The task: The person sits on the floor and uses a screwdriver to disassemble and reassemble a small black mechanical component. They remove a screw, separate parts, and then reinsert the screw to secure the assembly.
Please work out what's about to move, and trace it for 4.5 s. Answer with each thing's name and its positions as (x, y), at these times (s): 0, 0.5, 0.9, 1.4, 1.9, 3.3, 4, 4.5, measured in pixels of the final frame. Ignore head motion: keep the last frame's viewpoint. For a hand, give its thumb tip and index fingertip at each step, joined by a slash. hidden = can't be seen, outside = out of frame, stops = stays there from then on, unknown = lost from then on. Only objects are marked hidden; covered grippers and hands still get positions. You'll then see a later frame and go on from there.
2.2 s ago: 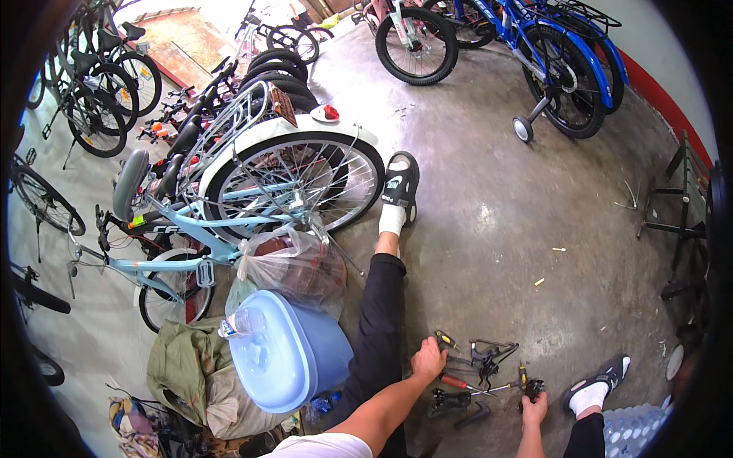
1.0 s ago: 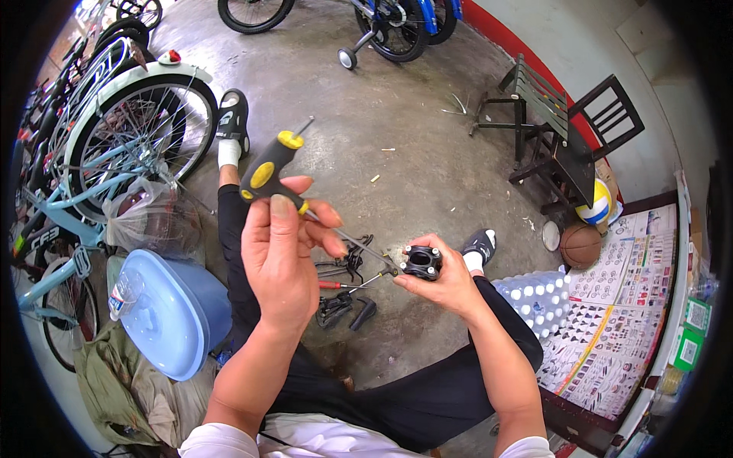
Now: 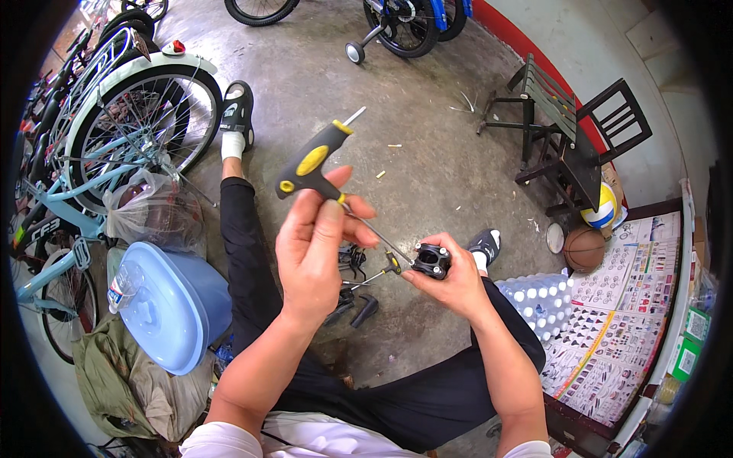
yellow and black T-handle hex key: (334, 195) (337, 197) (342, 198) (354, 206) (337, 201) (349, 187) stops
black bicycle stem body: (432, 261) (433, 253) (428, 256) (422, 262) (420, 264) (421, 258) (417, 252) (423, 250)
black stem faceplate: (428, 261) (430, 252) (425, 256) (418, 262) (418, 264) (418, 257) (411, 251) (419, 251)
left hand: (333, 203)/(346, 178) (362, 212)/(370, 200) (370, 216)/(371, 206) (369, 220)/(377, 216) (353, 213)/(364, 209) (372, 202)/(377, 194) (377, 211)/(386, 199) (382, 213)/(391, 202)
right hand: (404, 276)/(422, 250) (406, 266)/(423, 238) (402, 272)/(419, 240) (399, 279)/(410, 245) (397, 282)/(409, 249) (397, 275)/(408, 242) (395, 265)/(409, 235) (399, 263)/(414, 235)

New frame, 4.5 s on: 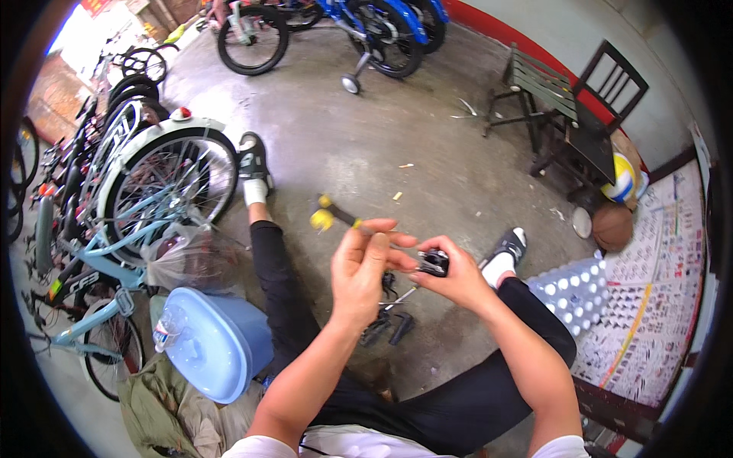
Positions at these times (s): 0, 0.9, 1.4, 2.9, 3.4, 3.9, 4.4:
yellow and black T-handle hex key: (349, 220) (342, 282) (343, 276) stops
black bicycle stem body: (434, 262) (440, 270) (428, 271) (427, 282) (423, 268) stops
left hand: (381, 235)/(390, 223) (353, 295)/(348, 297) (387, 274)/(385, 266) (411, 292)/(405, 288) (412, 277)/(402, 267) (414, 271)/(398, 267) (414, 271)/(400, 268)
right hand: (412, 278)/(424, 249) (425, 281)/(433, 263) (419, 287)/(425, 255) (411, 303)/(413, 267) (413, 285)/(413, 254) stops

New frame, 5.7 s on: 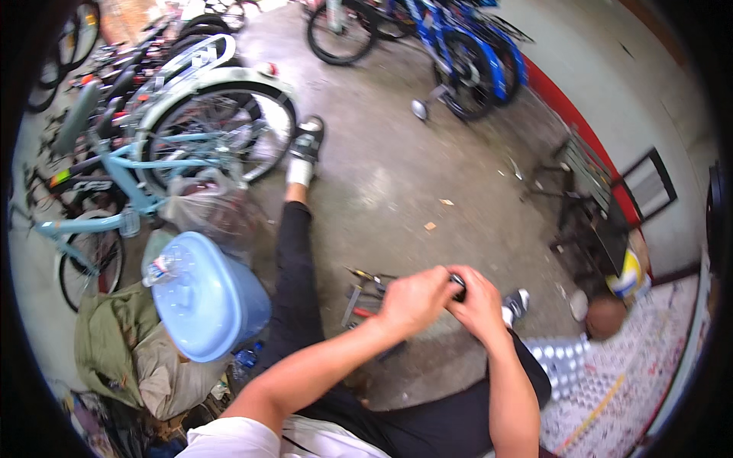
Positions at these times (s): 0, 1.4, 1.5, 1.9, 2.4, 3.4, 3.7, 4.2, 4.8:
black bicycle stem body: (457, 287) (464, 273) stops
left hand: (455, 288)/(440, 285) (439, 262)/(432, 265) (433, 254)/(434, 254) (444, 265)/(441, 260) (449, 261)/(442, 258) (429, 253)/(422, 262) (425, 259)/(426, 264) (464, 278)/(459, 271) (464, 275)/(453, 267)
right hand: (444, 296)/(452, 270) (451, 278)/(465, 249) (452, 277)/(467, 249) (451, 276)/(469, 247) (452, 281)/(470, 245) (450, 286)/(465, 253) (452, 282)/(466, 252) (459, 283)/(469, 253) (459, 282)/(472, 247)

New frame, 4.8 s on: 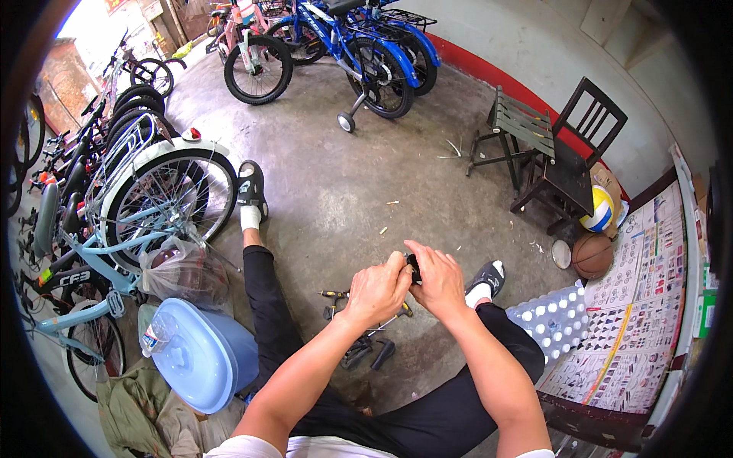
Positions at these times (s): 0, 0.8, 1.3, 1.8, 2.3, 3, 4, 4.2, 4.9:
left hand: (410, 270)/(399, 266) (405, 268)/(395, 269) (402, 266)/(395, 270) (386, 257)/(381, 271) (367, 247)/(372, 251) (400, 254)/(391, 254) (402, 255)/(390, 259) (403, 257)/(391, 262) (399, 265)/(391, 275)
right hand: (412, 277)/(410, 241) (413, 277)/(408, 239) (413, 278)/(408, 241) (405, 275)/(406, 245) (396, 278)/(403, 249) (402, 279)/(411, 243) (403, 277)/(413, 253) (401, 278)/(410, 255) (405, 280)/(406, 264)

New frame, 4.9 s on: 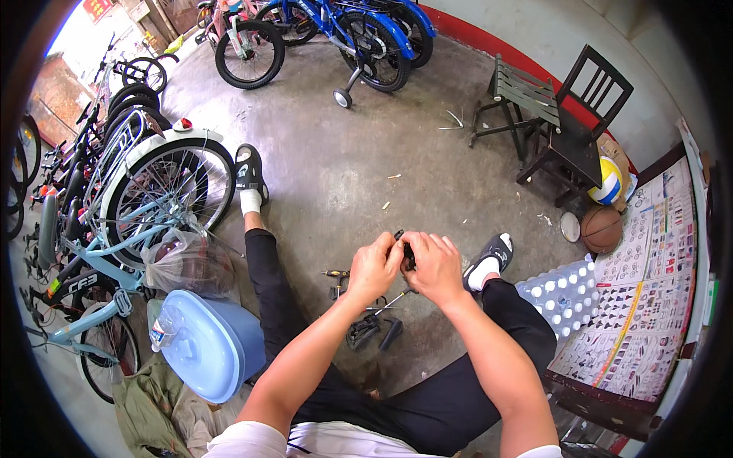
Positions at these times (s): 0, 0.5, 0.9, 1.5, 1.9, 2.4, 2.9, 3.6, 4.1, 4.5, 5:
black bicycle stem body: (408, 256) (394, 280) (403, 243) (422, 241) (441, 234) (442, 222) (439, 223) (444, 219) stops
small silver bolt: hidden hidden hidden (391, 235) (408, 225) (407, 221) (413, 216) (421, 205) stops
left hand: (400, 241)/(392, 252) (389, 272)/(388, 283) (386, 240)/(382, 242) (388, 234)/(386, 236) (402, 225)/(399, 223) (403, 226)/(400, 221) (406, 222)/(401, 216) (418, 210)/(416, 198) (429, 202)/(425, 197) (426, 204)/(422, 197) (425, 203)/(419, 196)
right hand: (407, 257)/(407, 241) (388, 283)/(394, 271) (396, 243)/(399, 238) (405, 243)/(423, 229) (433, 248)/(438, 214) (426, 238)/(440, 203) (425, 238)/(434, 203) (425, 234)/(440, 198) stops

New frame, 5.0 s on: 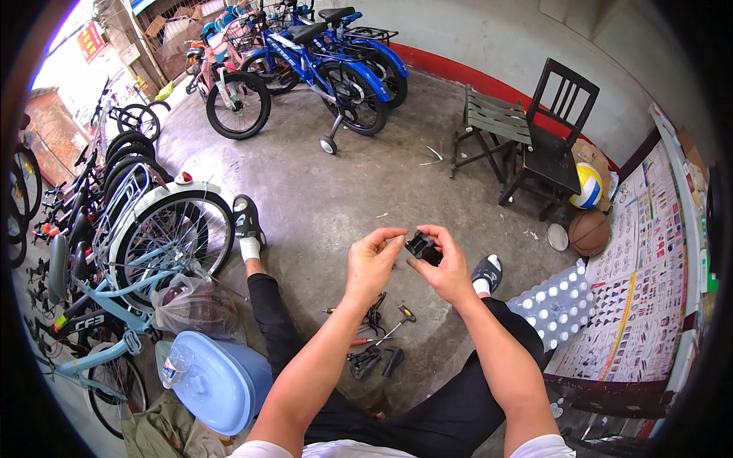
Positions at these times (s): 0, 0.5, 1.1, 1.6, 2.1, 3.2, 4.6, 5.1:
small silver bolt: hidden hidden hidden hidden (380, 244) (402, 248) stops
left hand: (404, 237)/(399, 232) (366, 261)/(372, 265) (370, 271)/(378, 262) (366, 253)/(371, 256) (366, 238)/(370, 242) (386, 239)/(390, 238) (398, 252)/(398, 250) (394, 250)/(396, 246)
right hand: (410, 263)/(420, 232) (411, 261)/(422, 231) (413, 263)/(423, 232) (410, 267)/(420, 236) (409, 267)/(418, 236) (430, 254)/(423, 241) (427, 254)/(422, 249) (423, 256)/(417, 250)

